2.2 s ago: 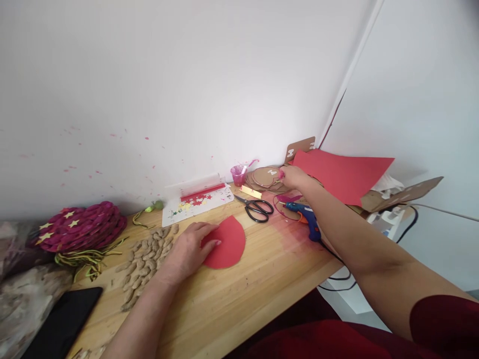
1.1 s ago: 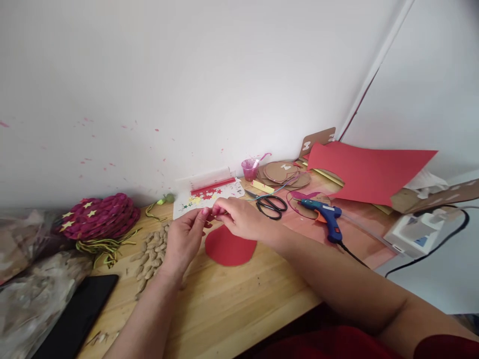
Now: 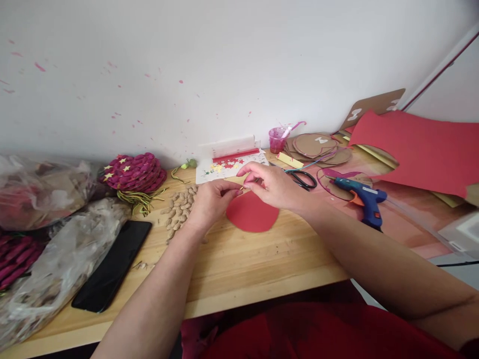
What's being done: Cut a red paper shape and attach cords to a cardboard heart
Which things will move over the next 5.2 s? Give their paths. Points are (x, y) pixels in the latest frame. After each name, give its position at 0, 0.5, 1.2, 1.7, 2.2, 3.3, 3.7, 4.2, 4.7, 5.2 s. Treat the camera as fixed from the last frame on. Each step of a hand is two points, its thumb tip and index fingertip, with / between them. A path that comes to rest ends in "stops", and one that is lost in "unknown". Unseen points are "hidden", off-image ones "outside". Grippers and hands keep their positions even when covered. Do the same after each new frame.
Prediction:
black scissors: (299, 177) (299, 177) (299, 177) (299, 177) (299, 177) (291, 179) (291, 177) (249, 182) (243, 203) (246, 201)
long multicoloured cord: (299, 175) (289, 172) (246, 196) (247, 196) (247, 198) (243, 243) (243, 243) (237, 247) (238, 255) (239, 256)
left hand: (242, 192)/(243, 190) (231, 176)/(228, 159) (242, 181)/(231, 158) (244, 182)/(236, 159) (242, 181)/(231, 156) (231, 176)/(218, 157) (228, 175)/(216, 157) (218, 168)/(204, 150) (219, 168)/(203, 148) (224, 170)/(209, 149)
right hand: (249, 184)/(238, 177) (246, 178)/(244, 186) (233, 184)/(229, 187) (237, 186)/(237, 188) (235, 189)/(239, 196) (290, 178)/(295, 180) (301, 186)/(302, 185) (243, 171)/(246, 193) (245, 172)/(235, 218) (247, 169)/(238, 213)

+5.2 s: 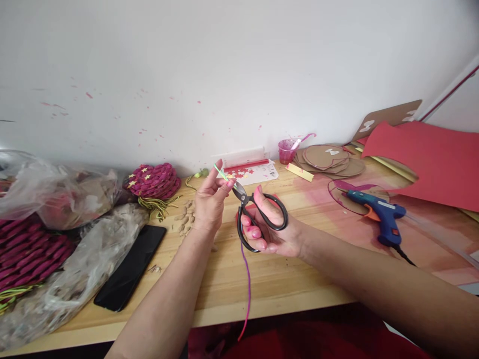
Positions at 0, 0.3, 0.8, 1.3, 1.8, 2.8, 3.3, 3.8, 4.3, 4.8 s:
black scissors: (257, 212) (257, 212) (278, 187) (293, 190) stops
long multicoloured cord: (248, 267) (248, 267) (248, 268) (248, 268) (262, 266) (376, 154) stops
short green-yellow cord: hidden hidden (219, 176) (219, 178) (219, 177) (225, 178) (236, 184) (237, 184) (242, 188) (236, 188)
left hand: (236, 182)/(222, 162) (236, 182)/(223, 161) (231, 180)/(216, 162) (229, 180)/(218, 166) (230, 181)/(219, 167) (236, 184)/(227, 169) (244, 191)/(238, 173) (246, 191)/(241, 175) (243, 185)/(242, 193) (247, 190)/(242, 196)
right hand: (258, 182)/(249, 224) (256, 183)/(250, 223) (271, 192)/(285, 194) (246, 229)/(253, 223) (251, 245)/(249, 248) (265, 179)/(269, 177) (245, 196)/(245, 201) (242, 198)/(244, 203) (245, 195)/(246, 198) (246, 195)/(245, 200)

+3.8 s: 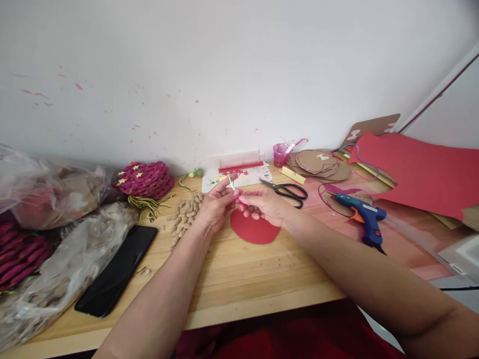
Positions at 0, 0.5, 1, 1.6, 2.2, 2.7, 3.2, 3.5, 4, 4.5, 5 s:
left hand: (242, 192)/(237, 176) (239, 186)/(237, 194) (243, 191)/(237, 197) (245, 193)/(239, 198) (241, 187)/(238, 198) (238, 185)/(238, 191) (237, 184)/(238, 189) (233, 179)/(237, 194) (238, 184)/(237, 195) (237, 184)/(238, 191) (227, 178)/(231, 194)

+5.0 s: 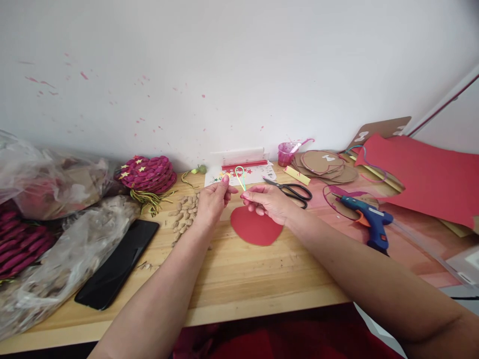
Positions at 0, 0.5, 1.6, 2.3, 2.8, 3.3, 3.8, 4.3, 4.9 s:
left hand: (231, 175)/(235, 192) (233, 176)/(235, 192) (250, 189)/(245, 193) (250, 192)/(245, 191) (252, 190)/(246, 192) (250, 189)/(245, 192) (249, 190)/(242, 192) (253, 195)/(244, 198) (250, 191)/(243, 195)

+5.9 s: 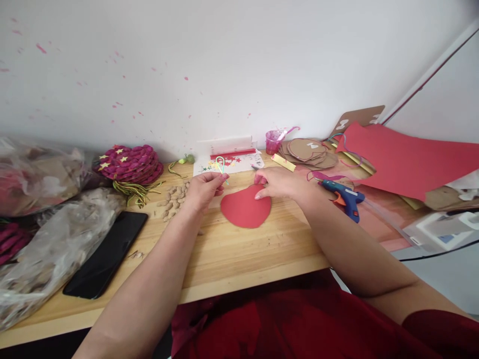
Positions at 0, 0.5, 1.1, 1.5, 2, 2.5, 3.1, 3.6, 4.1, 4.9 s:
red paper shape: (246, 206) (246, 207) (227, 208) (218, 209) (200, 210) (179, 212) stops
short green-yellow cord: (220, 166) (227, 181) (219, 160) (219, 158) (262, 186) (241, 168) (252, 178) (255, 182) (243, 175) (243, 182)
left hand: (233, 174)/(225, 179) (238, 182)/(230, 187) (227, 168)/(224, 174) (229, 165)/(225, 171) (250, 188)/(256, 186) (239, 178)/(239, 179) (247, 187)/(245, 188) (248, 189)/(248, 189) (240, 183)/(239, 188) (246, 190)/(242, 197)
right hand: (257, 197)/(257, 185) (257, 197)/(260, 185) (239, 201)/(239, 191) (225, 197)/(226, 194) unknown

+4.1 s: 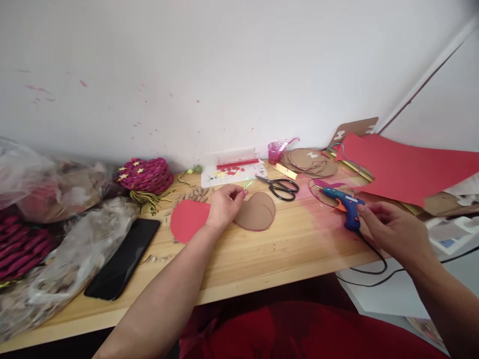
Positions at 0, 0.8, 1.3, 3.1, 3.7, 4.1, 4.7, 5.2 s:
short green-yellow cord: (248, 184) (248, 191) (253, 194) (254, 198) hidden hidden hidden hidden
yellow cord with green beads: (190, 172) (190, 172) (190, 172) (214, 169) (222, 176) stops
left hand: (245, 192)/(245, 196) (251, 198)/(247, 205) (253, 203)/(250, 211) (215, 167)/(222, 175) (235, 177)/(234, 188) (237, 177)/(235, 189) (237, 185)/(240, 188) (239, 187)/(239, 190)
right hand: (354, 206)/(361, 217) (258, 186)/(261, 187) (247, 199)/(253, 200) (225, 159)/(229, 161) (232, 175)/(236, 181) (230, 176)/(236, 181) (233, 175)/(241, 177) (234, 173)/(240, 178)

